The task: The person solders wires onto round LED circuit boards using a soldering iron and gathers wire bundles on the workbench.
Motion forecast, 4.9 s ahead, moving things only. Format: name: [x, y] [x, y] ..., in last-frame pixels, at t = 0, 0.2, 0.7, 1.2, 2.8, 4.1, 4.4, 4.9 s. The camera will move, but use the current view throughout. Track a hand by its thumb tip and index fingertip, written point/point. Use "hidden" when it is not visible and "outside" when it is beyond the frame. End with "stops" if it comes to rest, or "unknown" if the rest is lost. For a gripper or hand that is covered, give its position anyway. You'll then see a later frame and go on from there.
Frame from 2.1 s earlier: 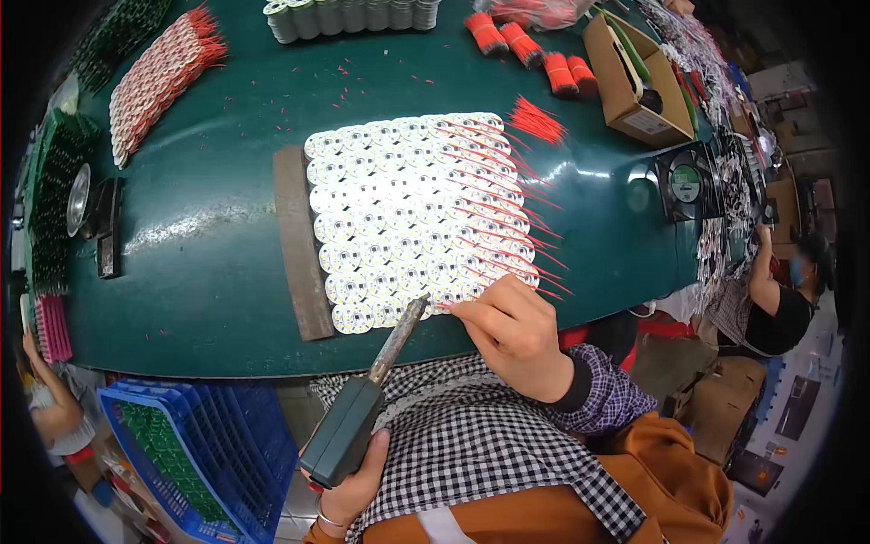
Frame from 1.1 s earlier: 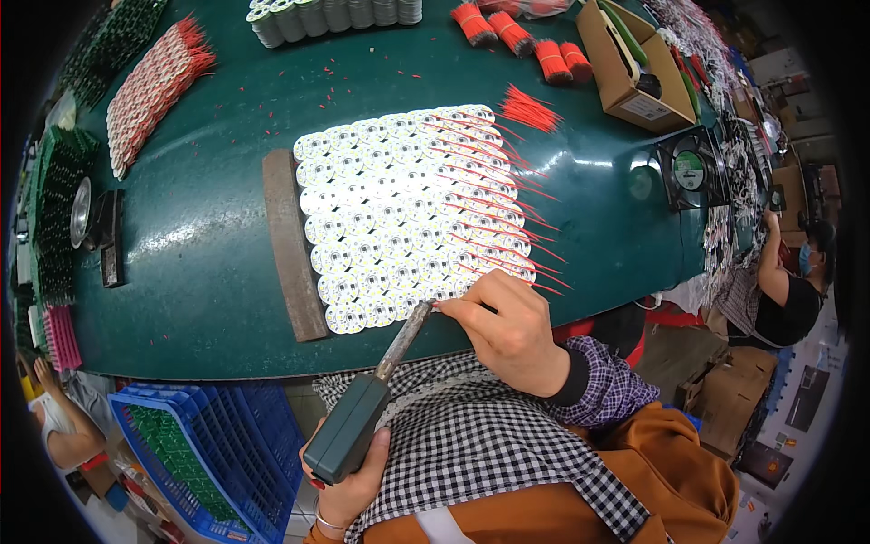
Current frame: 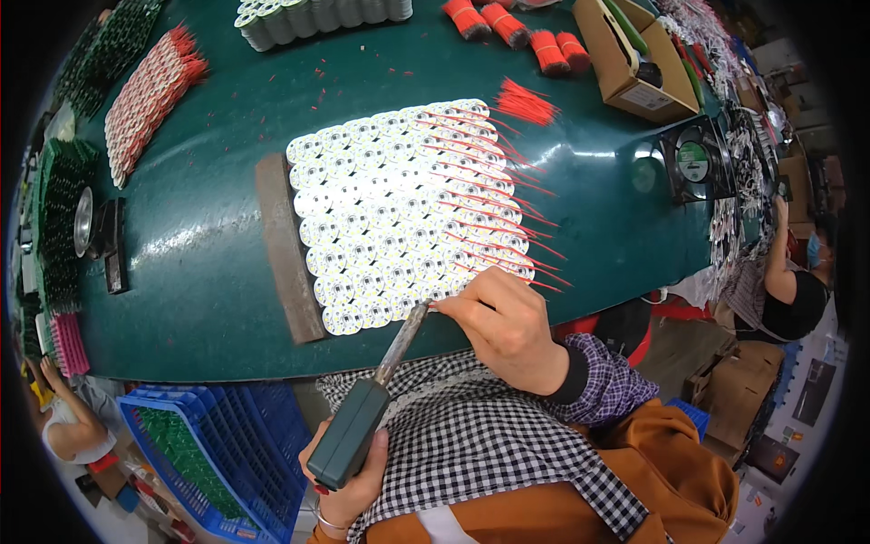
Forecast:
dark green soldering gun: [362, 404] [354, 410] [353, 399] [361, 394] [353, 383] [330, 367] [329, 366] [317, 371]
small bunch of red wires: [434, 306] [430, 305] [446, 293] [447, 293] hidden hidden hidden hidden
small bunch of red wires: hidden hidden hidden hidden hidden [522, 102] [527, 102] [538, 112]
left hand: [380, 434]/[364, 422] [379, 440]/[363, 429] [381, 429]/[370, 421] [386, 430]/[366, 404] [379, 417]/[361, 397] [351, 394]/[328, 373] [350, 394]/[326, 372] [348, 400]/[321, 378]
right hand: [454, 311]/[449, 304] [457, 314]/[450, 305] [469, 301]/[466, 294] [469, 303]/[469, 297] unknown

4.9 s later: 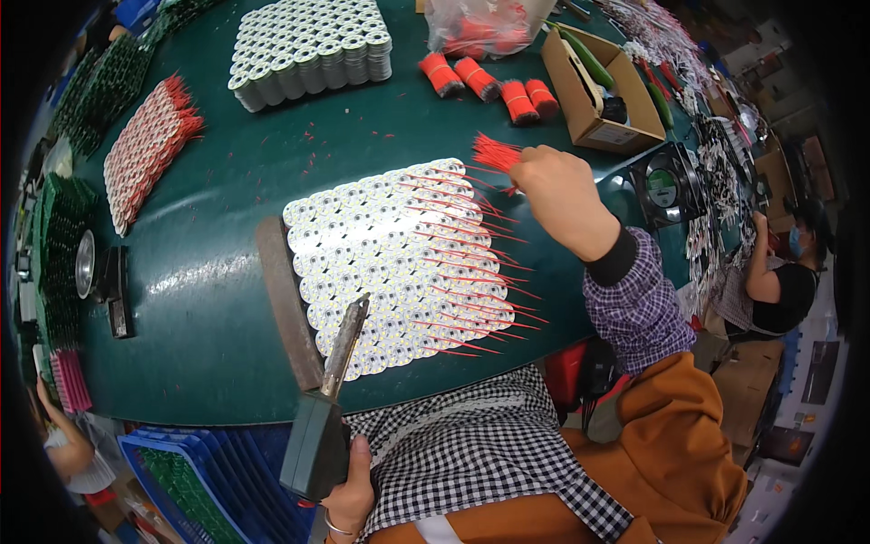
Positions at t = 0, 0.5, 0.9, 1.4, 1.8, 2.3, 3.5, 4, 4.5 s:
dark green soldering gun: [321, 413] [333, 414] [356, 411] [359, 411] [343, 423] [330, 406] [348, 399] [340, 408] [330, 404]
small bunch of red wires: [510, 163] [429, 314] [431, 317] [429, 317] [427, 317] [428, 307] [417, 296] [415, 297] [460, 292]
left hand: [351, 439]/[325, 420] [362, 445]/[328, 419] [381, 446]/[356, 421] [383, 445]/[362, 421] [373, 450]/[351, 428] [361, 440]/[330, 413] [372, 434]/[353, 412] [370, 438]/[347, 417] [363, 435]/[334, 409]
right hand: [528, 185]/[528, 186] [458, 319]/[445, 307] [457, 326]/[450, 314] [455, 329]/[446, 314] [454, 329]/[444, 315] [462, 320]/[448, 307] [437, 308]/[428, 295] [439, 314]/[429, 299] [484, 313]/[474, 294]

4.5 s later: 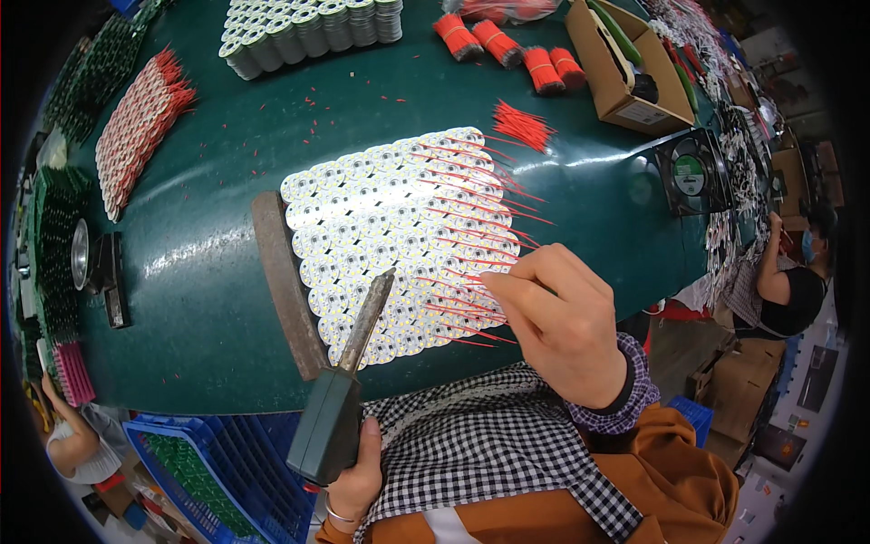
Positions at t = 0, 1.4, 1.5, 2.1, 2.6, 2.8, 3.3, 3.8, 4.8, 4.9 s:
dark green soldering gun: [334, 393] [342, 389] [340, 391] [337, 372] [345, 364] [348, 363] [327, 381] [343, 365] [288, 315] [288, 307]
small bunch of red wires: [478, 279] [431, 275] [431, 275] [418, 254] [415, 252] [416, 252] [416, 252] [415, 253] [405, 243] [405, 241]
left hand: [369, 424]/[338, 398] [373, 418]/[349, 395] [370, 420]/[345, 395] [365, 409]/[336, 380] [372, 401]/[353, 384] [369, 400]/[350, 377] [357, 408]/[339, 393] [366, 401]/[346, 374] [324, 389]/[320, 384] [319, 387]/[315, 387]
right hand: [504, 302]/[493, 281] [455, 284]/[444, 274] [455, 284]/[444, 274] [439, 268]/[436, 255] [437, 263]/[434, 253] [439, 261]/[435, 252] [436, 262]/[432, 252] [442, 269]/[432, 251] [418, 281]/[423, 274] [418, 281]/[423, 274]

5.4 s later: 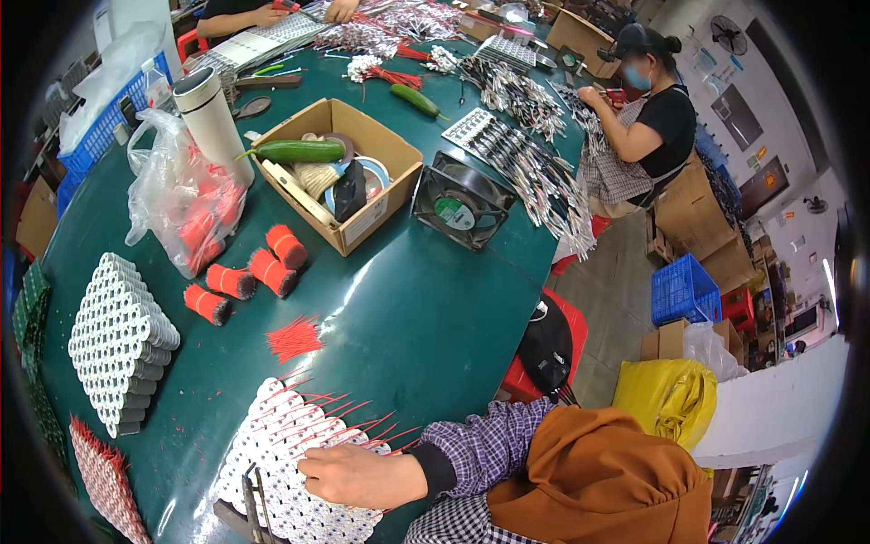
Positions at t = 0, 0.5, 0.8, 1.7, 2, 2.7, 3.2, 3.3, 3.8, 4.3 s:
dark green soldering gun: [260, 524] outside outside outside outside outside outside outside outside outside
small bunch of red wires: [300, 473] [322, 466] [304, 484] [312, 477] [312, 477] [293, 474] [294, 470] [294, 470] [293, 470] [290, 462]
right hand: [332, 491]/[331, 485] [353, 481]/[348, 477] [321, 478]/[312, 478] [333, 470]/[320, 469] [333, 470]/[320, 469] [317, 471]/[304, 469] [317, 467]/[306, 467] [318, 468]/[306, 466] [315, 470]/[304, 466] [308, 461]/[302, 460]

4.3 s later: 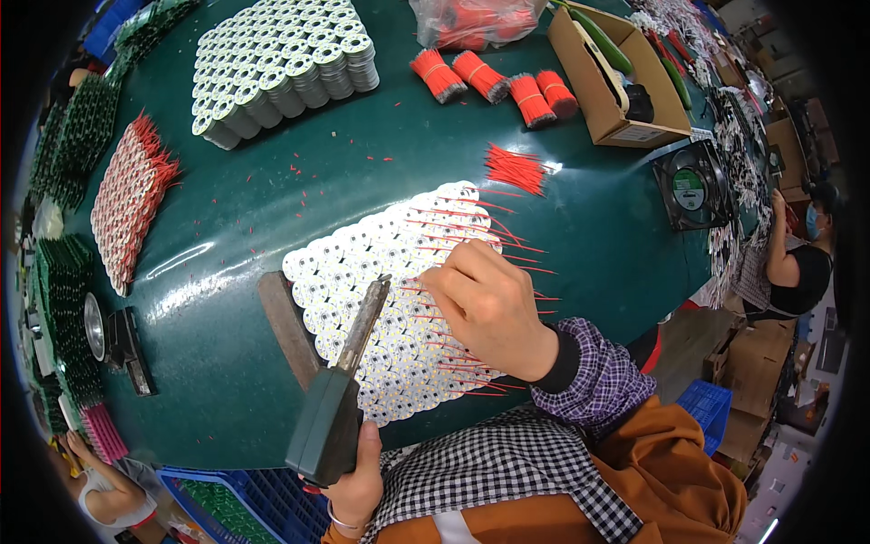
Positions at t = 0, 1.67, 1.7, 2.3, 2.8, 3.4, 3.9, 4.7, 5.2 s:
dark green soldering gun: [333, 390] [323, 420] [324, 421] [325, 429] [308, 430] [322, 368] [334, 361] [297, 378] [271, 304]
small bunch of red wires: [417, 280] [469, 331] [470, 331] [454, 362] [449, 352] [400, 262] [398, 259] hidden hidden
left hand: [361, 427]/[337, 405] [358, 446]/[324, 424] [359, 446]/[324, 425] [363, 452]/[325, 431] [352, 448]/[312, 430] [352, 408]/[321, 388] [359, 401]/[334, 384] [338, 403]/[329, 403] [311, 391]/[306, 412]
right hand: [438, 291]/[436, 286] [476, 335]/[482, 331] [480, 335]/[486, 331] [472, 373]/[472, 368] [460, 354]/[463, 346] [413, 259]/[418, 256] [412, 255]/[419, 254] [403, 261]/[404, 254] [483, 271]/[496, 261]

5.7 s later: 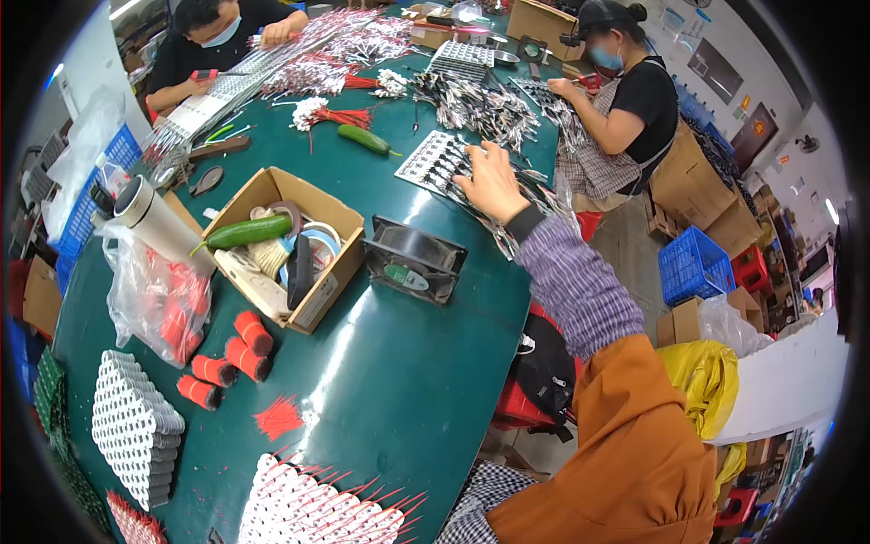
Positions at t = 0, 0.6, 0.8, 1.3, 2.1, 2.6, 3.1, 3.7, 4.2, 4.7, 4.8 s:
white circuit board panel with black cables: [451, 170] [450, 169] [451, 169] [460, 142] [461, 143] [459, 145] [457, 146] stops
right hand: [457, 177]/[470, 149] [455, 155]/[476, 147] [463, 152]/[477, 146] [480, 133]/[489, 119] [479, 136]/[490, 124] [481, 137]/[488, 131] [482, 137]/[486, 131] [483, 138]/[485, 132] stops

